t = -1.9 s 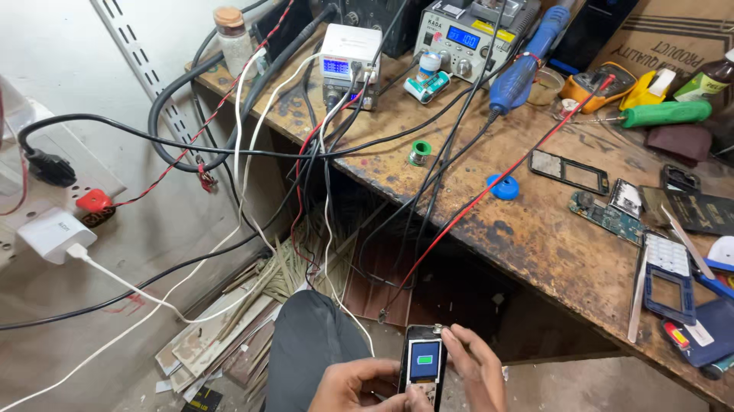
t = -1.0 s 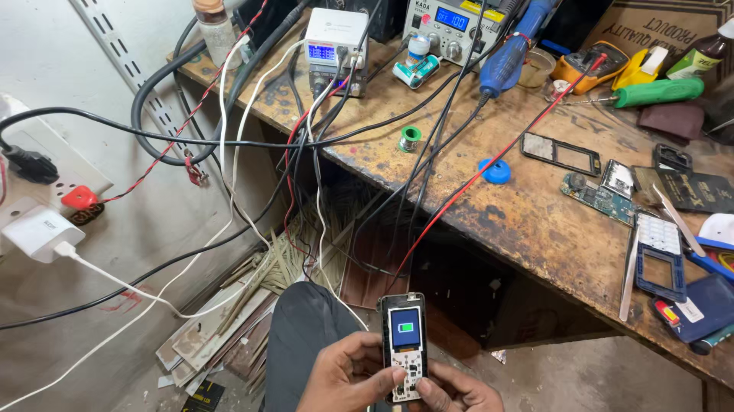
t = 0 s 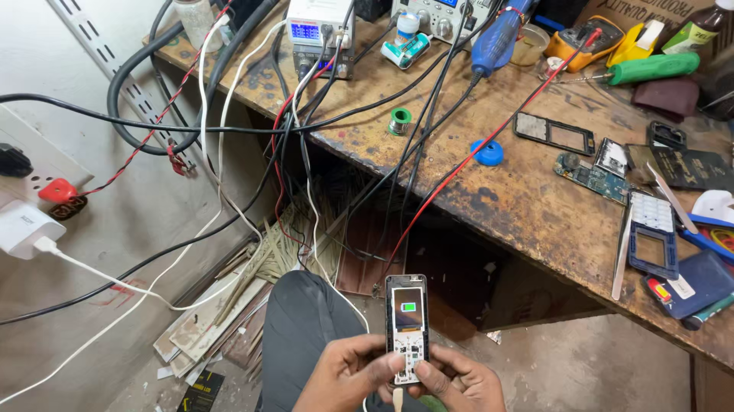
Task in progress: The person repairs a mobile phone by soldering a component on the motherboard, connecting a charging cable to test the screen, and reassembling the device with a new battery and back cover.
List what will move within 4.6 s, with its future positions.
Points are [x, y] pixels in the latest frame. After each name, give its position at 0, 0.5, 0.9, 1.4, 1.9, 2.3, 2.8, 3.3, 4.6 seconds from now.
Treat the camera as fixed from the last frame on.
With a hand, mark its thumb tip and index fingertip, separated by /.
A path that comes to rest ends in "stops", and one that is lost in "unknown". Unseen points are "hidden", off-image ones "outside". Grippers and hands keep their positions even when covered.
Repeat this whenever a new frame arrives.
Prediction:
opened black keypad phone: [407, 330] [393, 328] [391, 326] [381, 319] [357, 321] [324, 314] [322, 308] hidden [381, 325]
white charging cable: [315, 229] [316, 232] [314, 231] [313, 231] [317, 216] [286, 202] [283, 200] hidden [311, 249]
left hand: [398, 360]/[410, 353] [384, 346]/[393, 336] [381, 346]/[390, 331] [373, 340]/[377, 322] [346, 340]/[348, 317] [320, 330]/[326, 310] [316, 331]/[317, 305] unknown
right hand: [424, 364]/[420, 347] [431, 366]/[425, 344] [415, 390]/[417, 353] [422, 358]/[425, 343] [431, 345]/[436, 334] outside outside outside [400, 396]/[423, 361]

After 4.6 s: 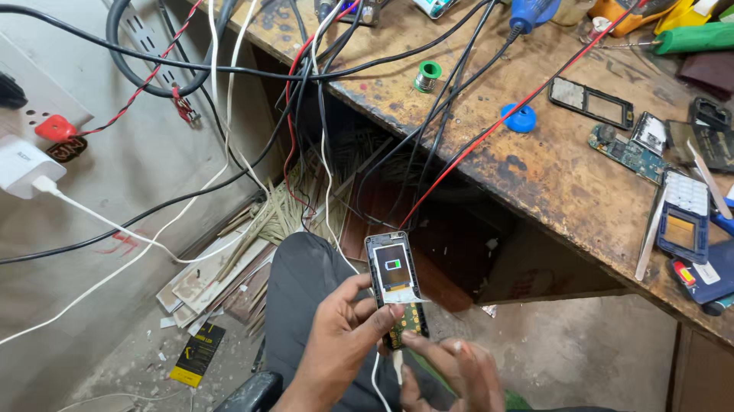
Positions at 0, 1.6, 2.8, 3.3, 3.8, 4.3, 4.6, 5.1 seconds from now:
opened black keypad phone: [396, 290] [379, 282] [363, 296] [369, 305] [369, 308] [377, 303] [390, 318] [392, 322]
white charging cable: [328, 206] [313, 210] [314, 207] [315, 208] [318, 204] [321, 202] stops
left hand: [395, 308]/[395, 279] [385, 311]/[374, 278] [354, 301]/[372, 272] [357, 307]/[378, 279] [357, 310]/[376, 275] [371, 307]/[376, 275] [422, 344]/[393, 278] [429, 351]/[397, 288]
right hand: [410, 360]/[439, 328] [433, 388]/[433, 386] [453, 357]/[445, 351] [446, 346]/[442, 343] [434, 356]/[439, 345] [453, 359]/[451, 355] [450, 358]/[440, 355] [444, 355]/[439, 349]

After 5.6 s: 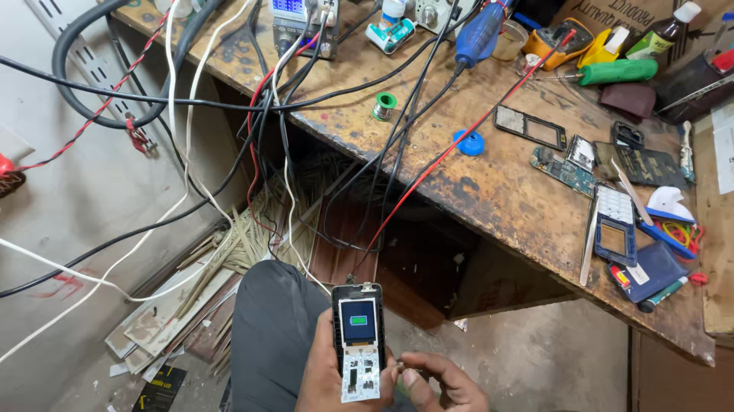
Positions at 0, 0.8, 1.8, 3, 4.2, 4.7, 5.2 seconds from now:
opened black keypad phone: [359, 341] [368, 327] [368, 320] [368, 325] [366, 324] [367, 323] [376, 324]
white charging cable: [289, 223] [293, 228] [281, 244] [279, 259] stops
left hand: [395, 366]/[367, 305] [364, 349]/[367, 300] [363, 335]/[359, 298] [363, 326]/[373, 312] [365, 330]/[370, 306] [364, 329]/[370, 303] [372, 333]/[376, 305]

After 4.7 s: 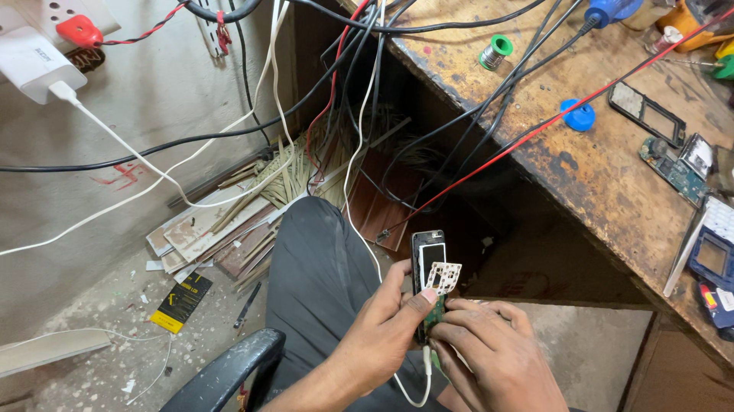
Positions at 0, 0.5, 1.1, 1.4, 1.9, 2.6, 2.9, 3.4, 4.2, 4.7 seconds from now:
opened black keypad phone: [430, 286] [438, 289] [440, 282] [449, 279] [442, 287] [441, 302] [438, 303] [439, 307] [436, 306] [424, 300]
white charging cable: [347, 197] [347, 195] [353, 193] [363, 187] [356, 189] [355, 183] [356, 184] [354, 182] [352, 181] [337, 147]
left hand: [429, 291]/[434, 267] [438, 298]/[440, 270] [432, 291]/[445, 271] [447, 333]/[447, 255] [430, 329]/[445, 260] [447, 334]/[447, 271] [448, 328]/[449, 275] [447, 334]/[444, 276] [437, 336]/[439, 281] [473, 300]/[495, 284]
right hand: [440, 348]/[437, 328] [442, 345]/[460, 304] [486, 337]/[507, 286] [490, 341]/[498, 305] [506, 338]/[480, 321] [461, 337]/[453, 326] [458, 339]/[447, 327] [448, 336]/[449, 331] [452, 338]/[441, 335] [458, 278]/[447, 276]

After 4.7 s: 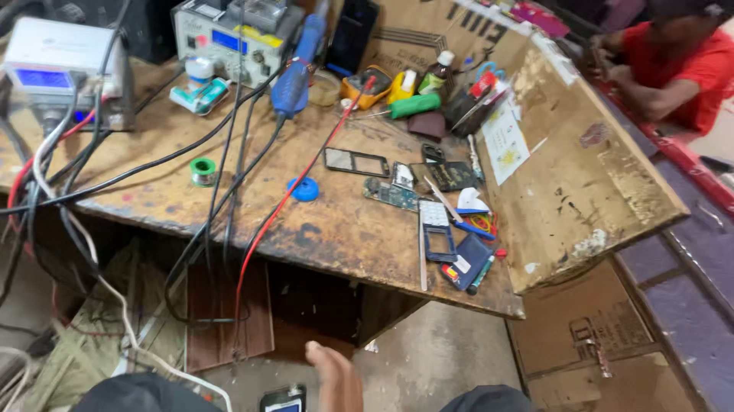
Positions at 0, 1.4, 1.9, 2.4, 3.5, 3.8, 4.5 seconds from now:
opened black keypad phone: [283, 402] hidden [270, 366] [292, 397] [262, 393] [253, 394] [274, 404]
blue phone front cover with keypad: [437, 232] [453, 245] [400, 311] outside [292, 409] [286, 409] [374, 382]
white charging cable: [124, 309] hidden [150, 273] [175, 296] [162, 302] stops
right hand: [318, 354]/[311, 357] [458, 253]/[481, 232] [439, 315]/[457, 272] [330, 410]/[345, 348] outside outside/[403, 366] [384, 380]/[373, 369]

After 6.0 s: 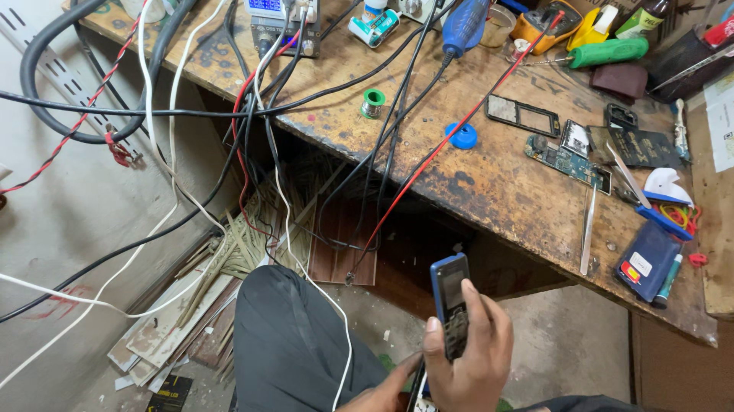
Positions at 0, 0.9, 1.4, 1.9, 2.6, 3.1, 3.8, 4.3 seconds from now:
opened black keypad phone: [421, 391] [424, 383] [401, 360] [403, 356] [433, 376] [356, 343] [375, 372] [373, 384]
blue phone front cover with keypad: [453, 307] [482, 286] [427, 356] [409, 350] [431, 383] [353, 345] [375, 380] [373, 393]
white charging cable: [292, 254] [293, 260] [293, 263] [293, 264] [306, 257] [288, 243] [318, 269] [316, 273]
left hand: [407, 402]/[414, 351] [401, 405]/[422, 354] [389, 404]/[391, 323] [388, 362]/[394, 324] [414, 392]/[425, 355] [332, 333]/[352, 309] [376, 386]/[346, 347] [391, 402]/[386, 373]
right hand: [438, 323]/[473, 288] [465, 303]/[500, 274] [420, 368]/[445, 333] [394, 384]/[423, 329] [459, 382]/[433, 356] [402, 386]/[394, 361] [422, 391]/[424, 355] [414, 396]/[409, 367]

